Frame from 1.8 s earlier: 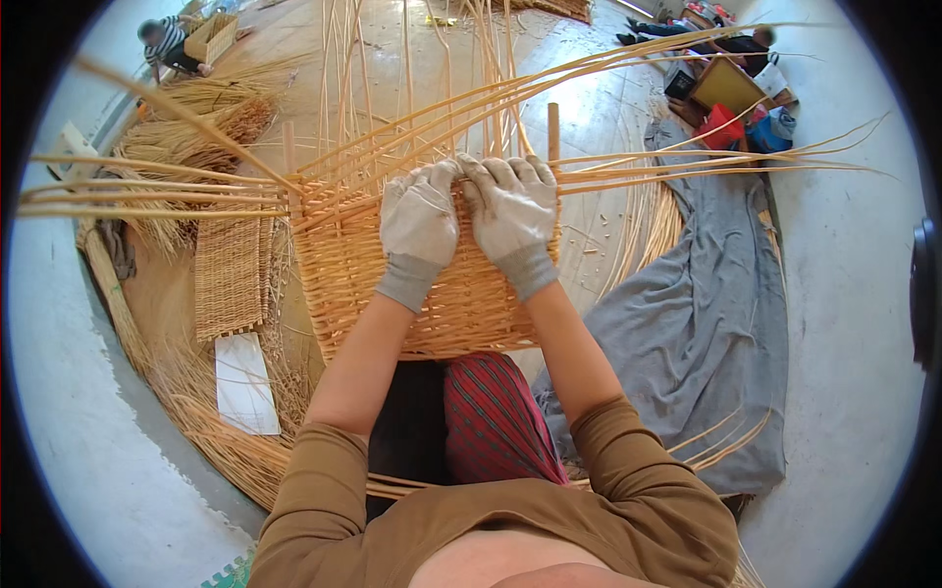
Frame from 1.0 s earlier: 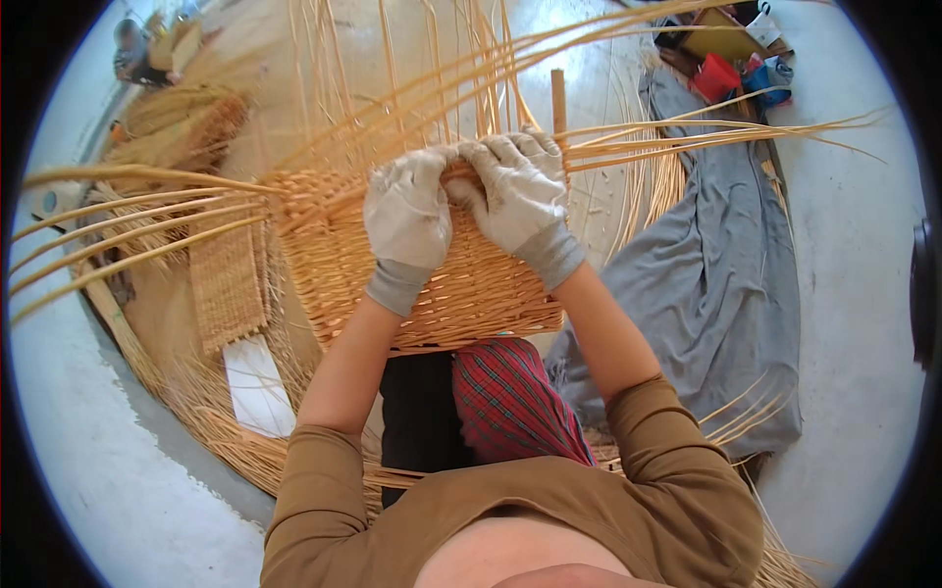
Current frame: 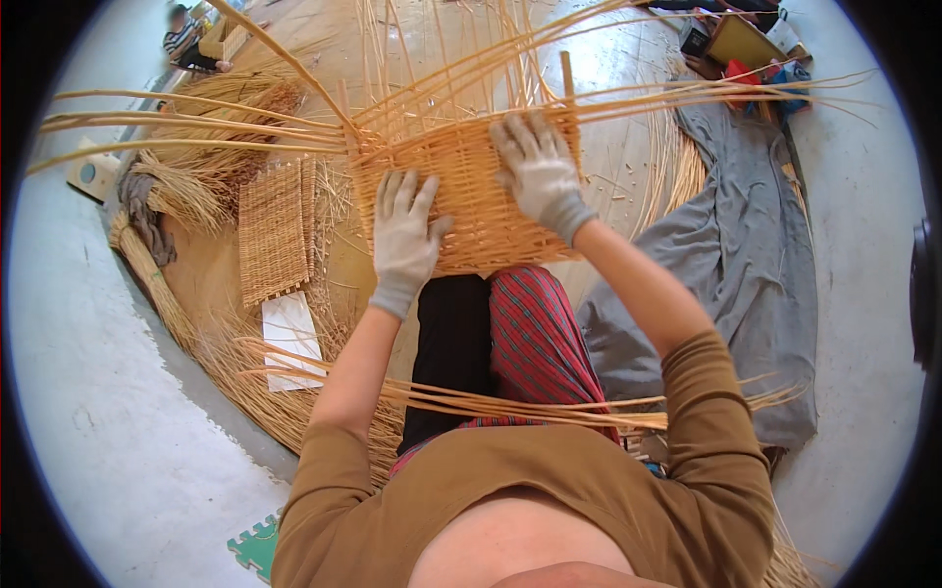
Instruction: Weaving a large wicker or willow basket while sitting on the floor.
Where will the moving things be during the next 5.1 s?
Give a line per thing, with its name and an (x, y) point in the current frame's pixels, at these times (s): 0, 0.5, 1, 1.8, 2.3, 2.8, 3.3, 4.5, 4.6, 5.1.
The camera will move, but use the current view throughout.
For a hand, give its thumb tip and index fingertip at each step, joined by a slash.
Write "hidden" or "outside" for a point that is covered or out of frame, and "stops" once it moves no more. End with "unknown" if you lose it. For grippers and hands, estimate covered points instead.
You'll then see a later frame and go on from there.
rectangular wicker basket: (471, 194) (471, 192) (469, 184) (470, 186) (477, 187) (478, 186) (473, 173) (459, 180) (458, 173) (442, 177)
left hand: (440, 217)/(430, 175) (390, 284)/(369, 246) (374, 276)/(376, 231) (384, 272)/(379, 229) (391, 276)/(385, 231) (376, 272)/(385, 230) (383, 273)/(388, 232) (370, 276)/(360, 214) (370, 259)/(356, 206) (386, 271)/(340, 214)
right hand: (499, 169)/(498, 126) (570, 300)/(574, 268) (571, 304)/(574, 278) (444, 331)/(431, 318) (448, 271)/(425, 257) (449, 268)/(429, 260) (417, 255)/(413, 253) (425, 312)/(417, 306) (371, 311)/(360, 303) (404, 478)/(393, 482)

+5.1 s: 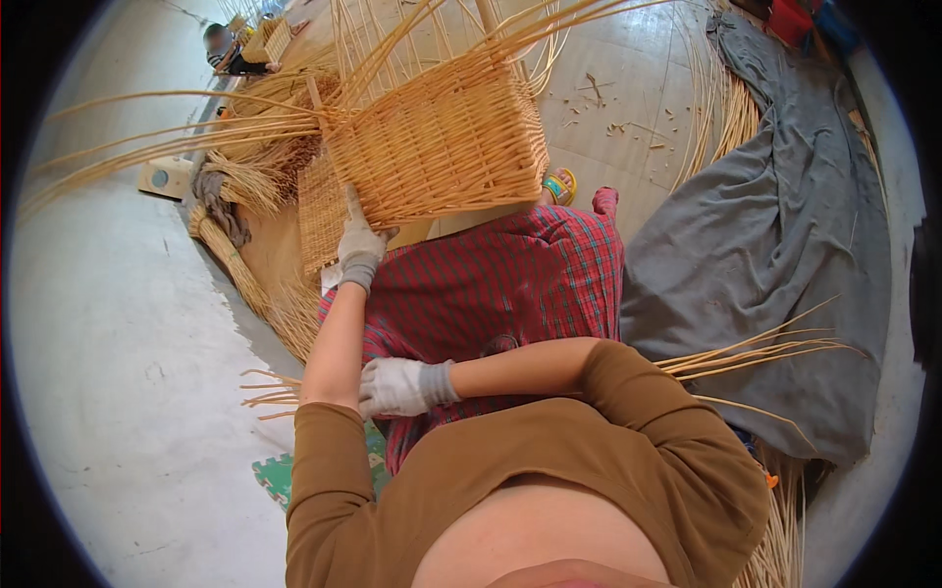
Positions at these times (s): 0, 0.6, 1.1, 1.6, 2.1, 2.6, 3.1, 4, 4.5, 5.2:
rectangular wicker basket: (436, 141) (468, 203) (476, 202) (467, 204) (455, 201) (457, 198) (458, 200) (435, 202) (456, 198) (444, 201)
left hand: (393, 232)/(345, 186) (431, 291)/(395, 256) (412, 276)/(396, 256) (386, 257)/(372, 234) (382, 246)/(384, 242) (397, 217)/(388, 211) (406, 200)/(411, 206) (432, 208)/(421, 202) (420, 206)/(417, 206) (416, 193)/(420, 203)
right hand: (378, 416)/(367, 418) (509, 263)/(502, 281) (500, 281)/(496, 299) (407, 186)/(400, 192) (372, 198)/(379, 196) (478, 194)/(478, 192) (476, 186)/(483, 193) (325, 169)/(305, 136) (446, 221)/(445, 201) (480, 159)/(465, 148)

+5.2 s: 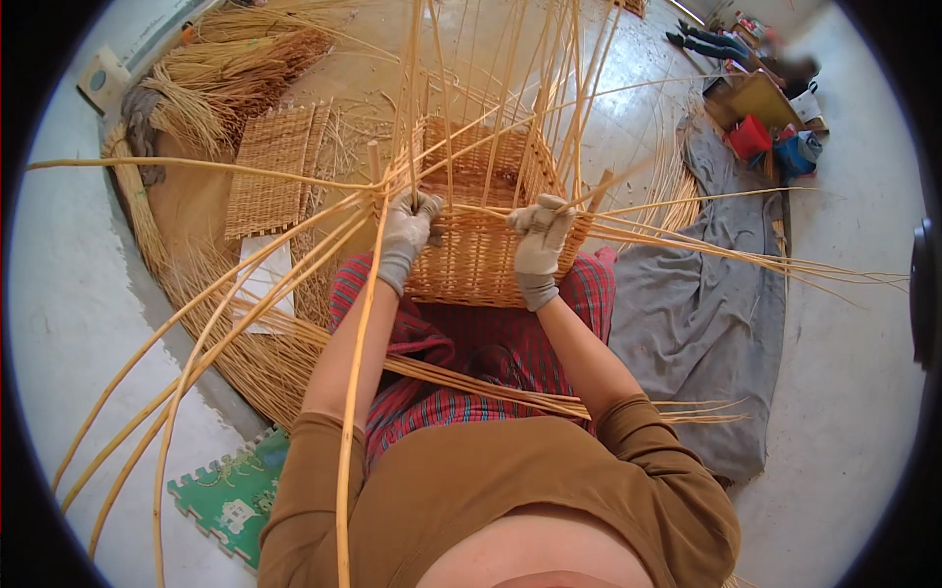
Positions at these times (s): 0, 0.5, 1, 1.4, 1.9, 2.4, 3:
left hand: (441, 195)/(437, 206) (458, 174)/(435, 158) (495, 189)/(486, 208) (513, 161)/(492, 166) (558, 195)/(541, 209) (578, 245)/(581, 176) (563, 226)/(577, 186)
right hand: (558, 199)/(547, 183) (575, 203)/(595, 199) (551, 146)/(568, 105) (602, 190)/(601, 182) (584, 127)/(603, 93) (633, 212)/(647, 223) (571, 277)/(555, 262)

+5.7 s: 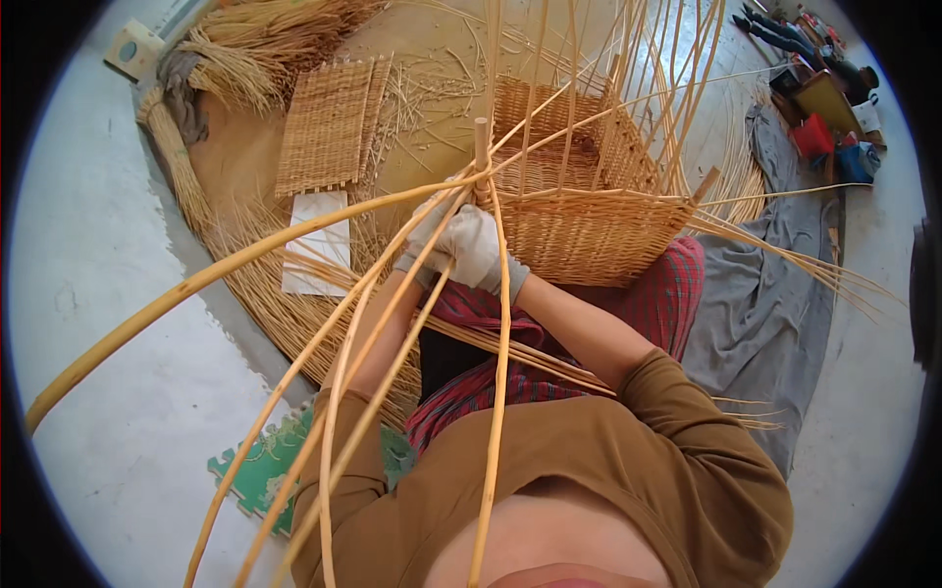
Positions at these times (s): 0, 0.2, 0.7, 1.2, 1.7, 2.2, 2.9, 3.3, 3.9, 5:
rectangular wicker basket: (577, 191) (575, 193) (596, 201) (576, 191) (578, 185) (579, 189) (574, 182) (583, 182) (567, 192) (573, 192)
left hand: (433, 253)/(425, 225) (465, 217)/(461, 192) (446, 185)/(420, 142) (498, 213)/(463, 174) (515, 203)/(473, 160) (503, 186)/(472, 157) (495, 206)/(459, 188) (538, 228)/(522, 192) (556, 174)/(545, 188) (616, 174)/(607, 187)
right hand: (425, 257)/(432, 246) (428, 276)/(435, 266) (528, 312)/(546, 300) (610, 197)/(611, 180) (593, 235)/(590, 225) (505, 78)/(516, 22) (514, 172)/(515, 170) (554, 230)/(553, 206) (584, 73)/(592, 28) (659, 110)/(669, 80)

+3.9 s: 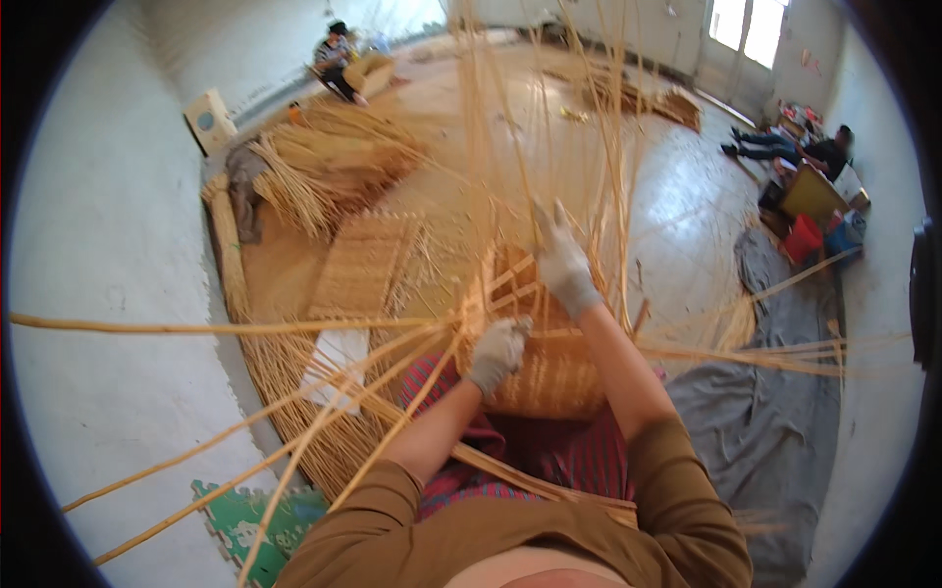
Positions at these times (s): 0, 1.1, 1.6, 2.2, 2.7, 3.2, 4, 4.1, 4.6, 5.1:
rectangular wicker basket: (542, 338) (548, 336) (545, 337) (551, 338) (563, 332) (541, 334) (548, 339) (549, 336) (542, 339) (551, 339)
left hand: (531, 322)/(525, 336) (579, 318)/(573, 330) (501, 374)/(501, 346) (458, 371)/(448, 336) (457, 367)/(451, 339) (496, 323)/(497, 323) (496, 306)/(498, 309) (498, 304)/(497, 290) (558, 317)/(549, 335) (596, 341)/(598, 298)
right hand: (544, 236)/(546, 198) (610, 258)/(615, 229) (575, 331)/(577, 320) (473, 256)/(484, 251) (534, 303)/(513, 310) (578, 328)/(587, 326) (568, 321)/(573, 312) (604, 322)/(615, 314) (625, 309)/(638, 288) (666, 307)/(672, 308)

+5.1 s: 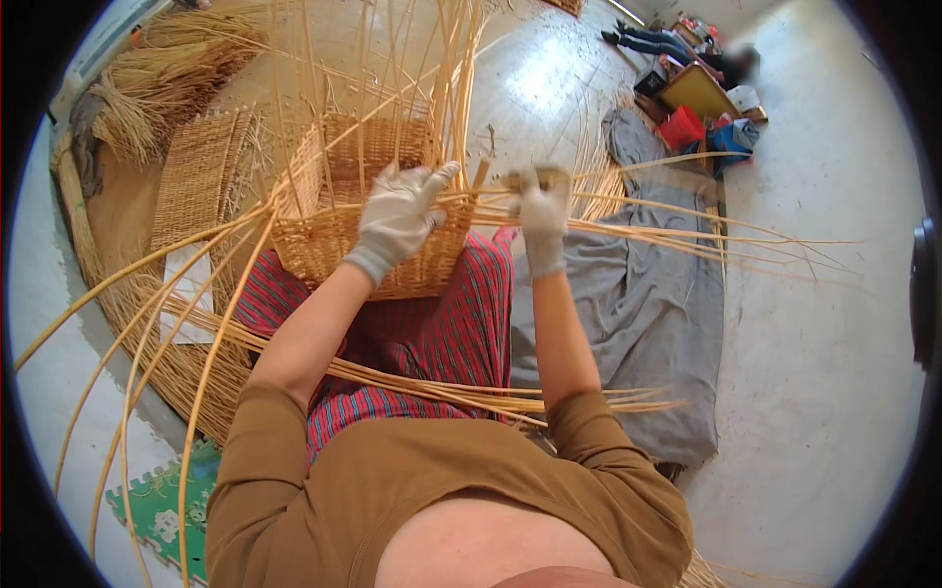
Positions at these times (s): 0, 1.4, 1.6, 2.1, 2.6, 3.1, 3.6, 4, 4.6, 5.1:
rectangular wicker basket: (375, 209) (359, 221) (362, 215) (358, 211) (363, 215) (367, 213) (377, 210) (361, 212) (368, 211) (369, 212)
left hand: (436, 208)/(434, 158) (244, 241)/(221, 204) (224, 196)/(234, 189) (278, 228)/(252, 207) (304, 224)/(282, 192) (304, 207)/(275, 191) (307, 212)/(281, 193) (330, 211)/(325, 206) (349, 195)/(346, 207) (338, 162)/(324, 156)
right hand: (519, 167)/(527, 168) (249, 418)/(258, 388) (292, 380)/(307, 358) (402, 191)/(398, 184) (400, 195)/(398, 188) (301, 113)/(290, 88) (289, 70)/(306, 38) (450, 188)/(448, 174) (425, 158)/(443, 121) (486, 187)/(490, 187)

